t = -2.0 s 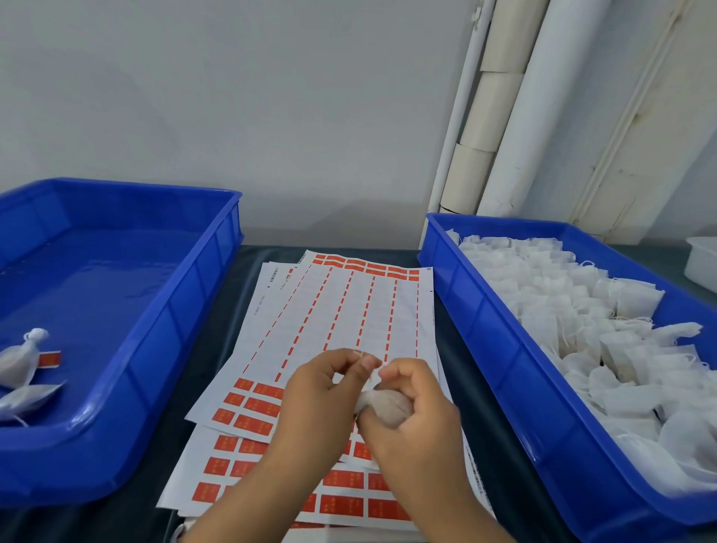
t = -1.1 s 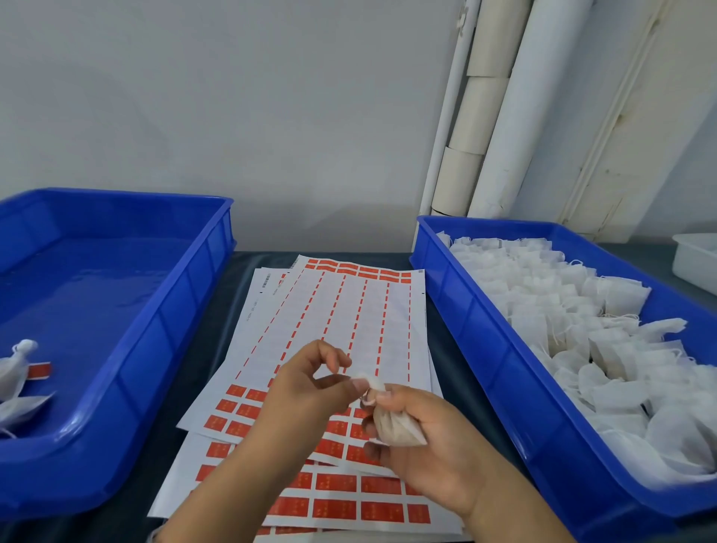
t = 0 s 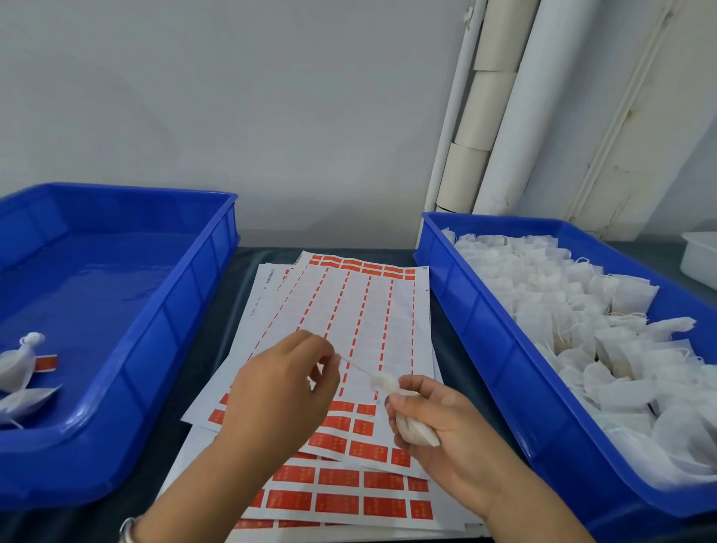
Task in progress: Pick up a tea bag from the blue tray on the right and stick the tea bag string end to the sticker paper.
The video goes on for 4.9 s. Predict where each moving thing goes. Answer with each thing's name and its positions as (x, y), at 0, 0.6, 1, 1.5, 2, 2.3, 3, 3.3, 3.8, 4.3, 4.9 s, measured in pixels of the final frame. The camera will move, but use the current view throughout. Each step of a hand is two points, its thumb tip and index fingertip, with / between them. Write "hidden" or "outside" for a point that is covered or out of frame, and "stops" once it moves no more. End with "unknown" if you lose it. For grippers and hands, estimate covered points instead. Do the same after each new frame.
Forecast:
white tea bag with string: (411, 421) (424, 450) (444, 448) (456, 490) (425, 484) (408, 471) (390, 448) (385, 449) (387, 458) (371, 487) (359, 483)
white sheet of red stickers: (329, 341) (329, 341) (329, 341) (330, 351) (331, 347) (328, 345) (336, 352) (338, 352) (337, 353) (333, 348) (333, 358)
left hand: (341, 362)/(342, 364) (374, 341)/(373, 341) (392, 386)/(386, 361) (382, 443)/(360, 382) (383, 429)/(362, 376) (375, 420)/(364, 391) (365, 400)/(362, 397) (355, 389)/(354, 404) (361, 402)/(352, 396) (348, 410)/(345, 395) (341, 393)/(338, 398)
right hand: (387, 405)/(378, 387) (411, 391)/(389, 410) (434, 380)/(423, 385) (430, 424)/(437, 439) (375, 427)/(380, 416) (369, 413)/(372, 395) (358, 395)/(373, 364) (357, 398)/(371, 366) (356, 398)/(370, 372) (345, 416)/(341, 404) (339, 410)/(342, 382)

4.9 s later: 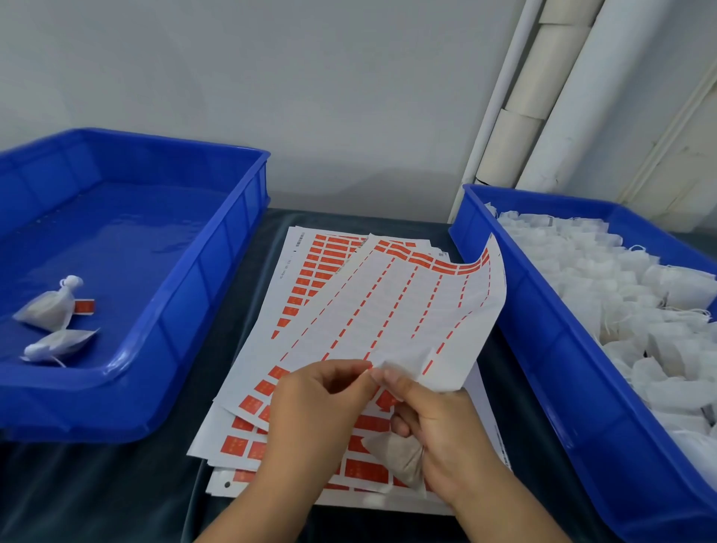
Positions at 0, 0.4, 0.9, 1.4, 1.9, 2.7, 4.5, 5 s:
white tea bag with string: (398, 457) (398, 461) (385, 467) (387, 473) (384, 480) (385, 482) (429, 514) (503, 379)
white sheet of red stickers: (376, 327) (376, 326) (375, 324) (376, 325) (374, 326) (374, 328) (367, 338) (348, 390)
left hand: (381, 364)/(379, 369) (385, 366)/(386, 377) (366, 368)/(354, 375) (368, 385)/(357, 377) (368, 380)/(354, 390) (364, 394)/(361, 387) (389, 396)/(388, 369) (307, 534)/(327, 473)
right hand: (380, 381)/(382, 352) (378, 379)/(387, 350) (360, 390)/(373, 377) (365, 390)/(383, 381) (359, 401)/(373, 385) (362, 401)/(373, 386) (390, 432)/(386, 423) (473, 317)/(465, 323)

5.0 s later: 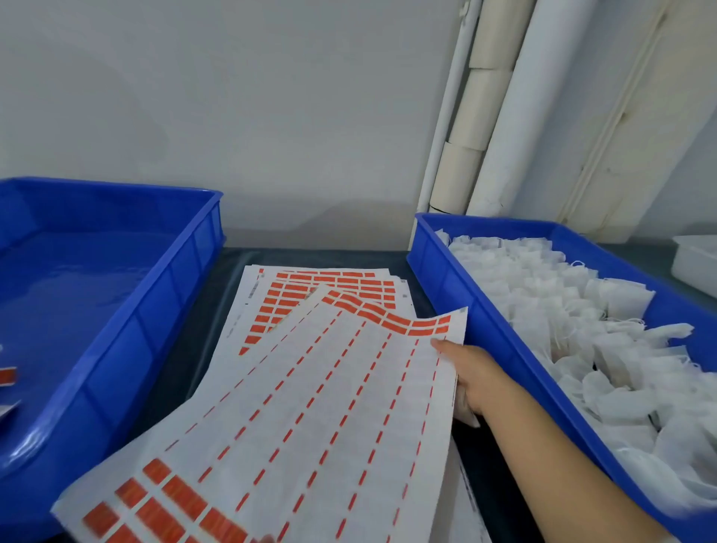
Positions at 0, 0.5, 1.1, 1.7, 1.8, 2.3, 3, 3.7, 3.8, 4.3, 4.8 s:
white tea bag with string: (464, 408) (425, 351) hidden hidden hidden hidden hidden hidden (420, 340) (414, 311) (383, 304)
white sheet of red stickers: (308, 437) (311, 386) (311, 340) (312, 333) (312, 333) (310, 330) (310, 335) (312, 346) (308, 355) stops
small red sticker with white back: hidden (376, 283) (373, 279) hidden hidden hidden (367, 282) (325, 262) (325, 264) (327, 262) (345, 275)
left hand: outside/(287, 537) (366, 362)/(367, 333) (380, 291)/(378, 270) (376, 291)/(377, 276) (375, 291)/(377, 278) (370, 282)/(372, 283) (373, 279)/(373, 279) (315, 253)/(321, 257) (313, 255)/(320, 257) (316, 255)/(322, 257) (335, 264)/(342, 268)
right hand: (430, 347)/(423, 353) (396, 289)/(389, 291) (382, 290)/(374, 287) (380, 285)/(375, 282) (378, 286)/(374, 280) (374, 293)/(373, 283) (378, 292)/(374, 286) (401, 289)/(395, 290) (419, 287)/(410, 284) (403, 276)/(406, 257) (363, 270)/(367, 246)

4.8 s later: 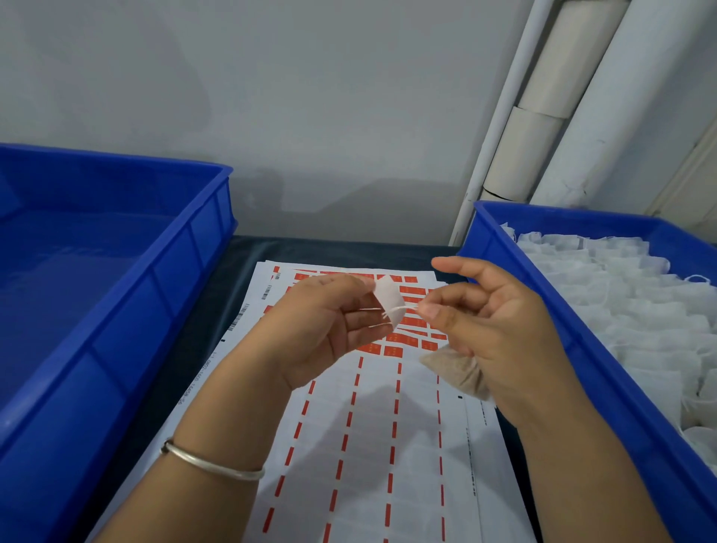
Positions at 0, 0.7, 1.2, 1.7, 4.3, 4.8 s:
small red sticker with white back: (390, 300) (399, 318) (415, 304) (414, 313) hidden hidden
left hand: (376, 285)/(385, 288) (389, 295)/(400, 302) (408, 308)/(410, 303) (402, 309)/(408, 304) unknown
right hand: (428, 311)/(434, 267) (404, 311)/(428, 281) (420, 297)/(446, 277) (419, 310)/(426, 309) unknown

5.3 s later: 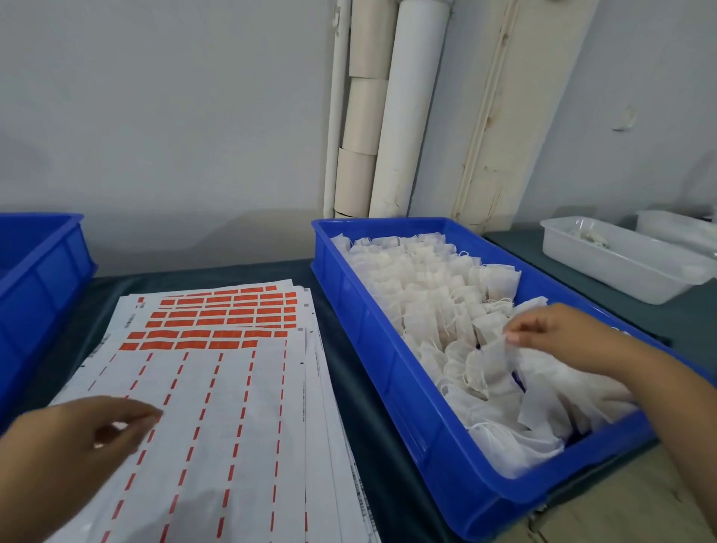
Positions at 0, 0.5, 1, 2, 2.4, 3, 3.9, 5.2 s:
white tea bag with string: (377, 391) (252, 405) (198, 411) (218, 412) (244, 390) (218, 403) (242, 387) (256, 392)

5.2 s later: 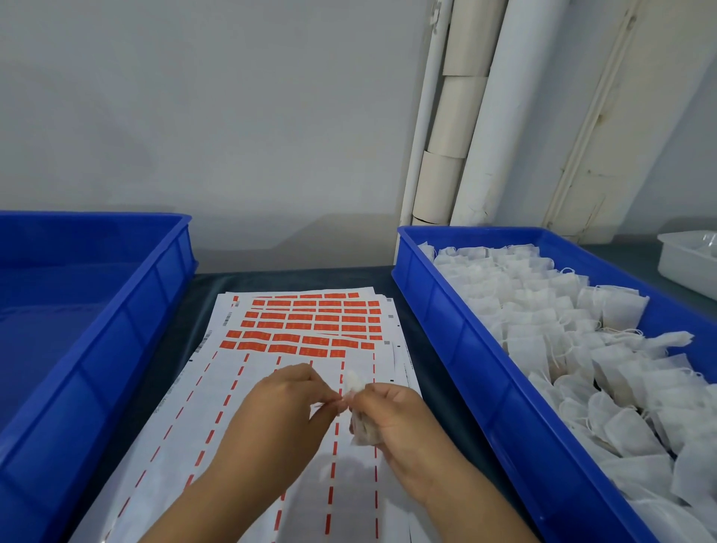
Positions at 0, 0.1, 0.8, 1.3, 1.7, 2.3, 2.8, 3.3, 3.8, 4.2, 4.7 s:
white sheet of red stickers: (269, 442) (269, 442) (269, 442) (269, 442) (269, 442) (276, 397) (273, 383) (274, 383) (271, 381) stops
white tea bag with string: (362, 414) (361, 413) (356, 441) (369, 450) (387, 422) (382, 372) (394, 373) (393, 373) (385, 375) stops
left hand: (348, 388)/(352, 373) (343, 384)/(350, 375) (297, 363)/(304, 354) (326, 363)/(333, 353) (341, 348)/(331, 331) (333, 342)/(332, 337) (335, 329)/(338, 320) (350, 352)/(345, 354) (341, 348)/(338, 353) (339, 347)/(337, 354) (339, 349)/(335, 359)
right hand: (342, 389)/(332, 401) (340, 387)/(333, 401) (327, 424)/(314, 433) (345, 389)/(333, 398) (378, 358)/(371, 363) (359, 327)/(363, 320) (344, 353)/(345, 348) (346, 352)/(345, 348) (340, 350)/(341, 343) stops

